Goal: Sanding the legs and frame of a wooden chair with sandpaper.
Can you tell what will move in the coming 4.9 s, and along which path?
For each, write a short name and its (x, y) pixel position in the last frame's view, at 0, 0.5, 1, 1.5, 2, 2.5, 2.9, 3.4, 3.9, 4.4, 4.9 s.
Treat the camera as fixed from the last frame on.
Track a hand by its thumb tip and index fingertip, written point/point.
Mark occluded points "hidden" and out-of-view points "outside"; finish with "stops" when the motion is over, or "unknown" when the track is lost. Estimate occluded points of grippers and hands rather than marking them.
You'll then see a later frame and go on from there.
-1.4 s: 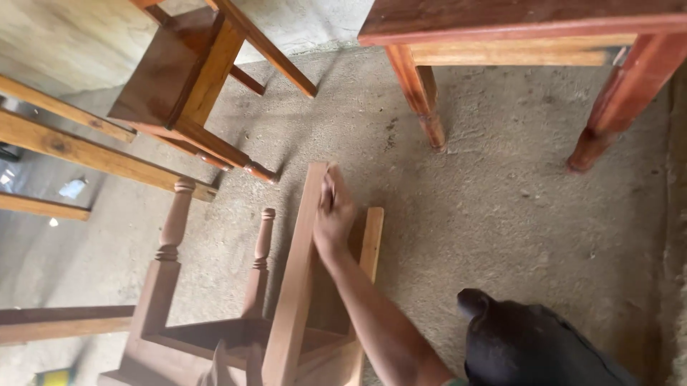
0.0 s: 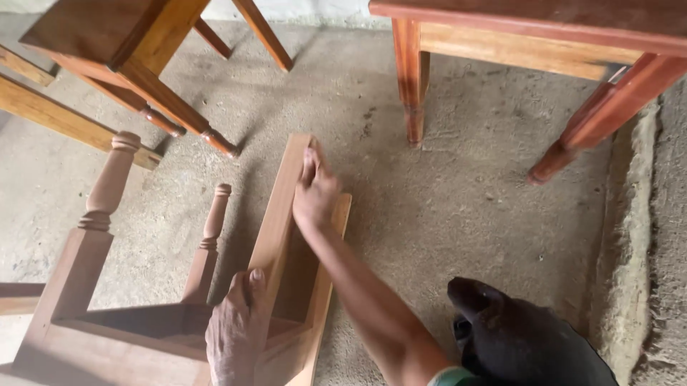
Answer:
folded piece of sandpaper: (312, 153) (312, 161) (314, 163) (313, 155) (302, 188) (312, 152) (306, 229) (325, 249) (317, 164) (318, 169) (319, 170)
left hand: (255, 273)/(255, 282) (256, 273)/(255, 282) (257, 271)/(256, 280) (257, 274)/(256, 281) (257, 274)/(256, 282) (261, 276)/(255, 283) (295, 250)/(282, 233) (302, 234)/(294, 221) (295, 242)/(252, 222) (298, 238)/(255, 219) (294, 227)/(256, 220)
right hand: (307, 165)/(308, 150) (307, 162)/(307, 149) (314, 153)/(313, 141) (311, 149)/(311, 137) (297, 203)/(292, 187) (306, 170)/(304, 165) (291, 240)/(279, 233) (316, 248)/(296, 237) (309, 155)/(306, 162) (313, 158)/(317, 163) (315, 153)/(322, 155)

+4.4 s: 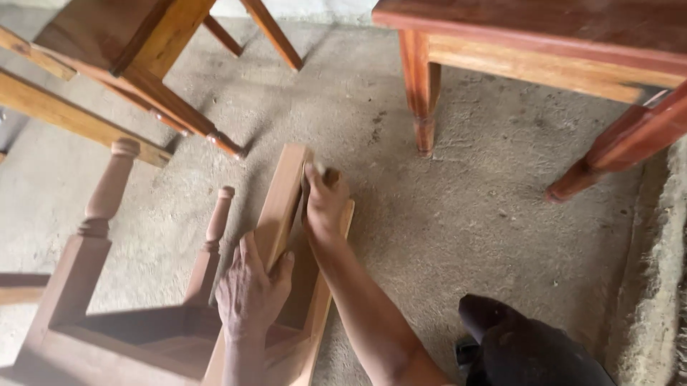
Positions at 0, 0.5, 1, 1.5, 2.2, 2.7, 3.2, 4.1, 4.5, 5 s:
folded piece of sandpaper: (317, 177) (318, 177) (328, 163) (328, 148) (312, 202) (327, 165) (321, 170) (323, 129) (329, 156) (328, 154)
right hand: (310, 166)/(316, 171) (314, 160)/(322, 162) (320, 153)/(323, 161) (315, 145)/(321, 152) (306, 192)/(316, 192) (317, 162)/(317, 165) (311, 162)/(324, 163) (305, 131)/(307, 136) (309, 146)/(313, 142) (320, 140)/(329, 140)

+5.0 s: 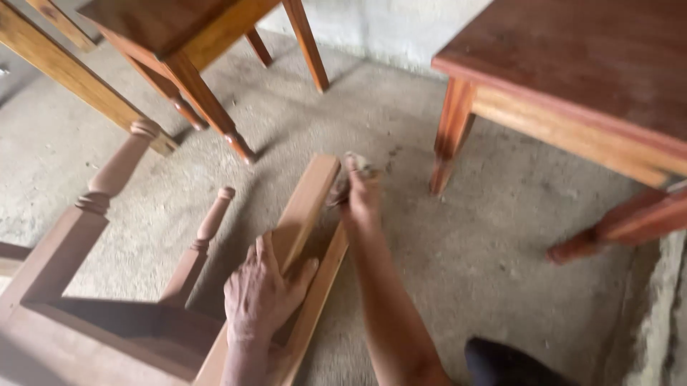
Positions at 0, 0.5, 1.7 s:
folded piece of sandpaper: (353, 174) (341, 198) (348, 179)
right hand: (349, 158)/(356, 161) (335, 178)/(335, 181) (339, 170)/(343, 176)

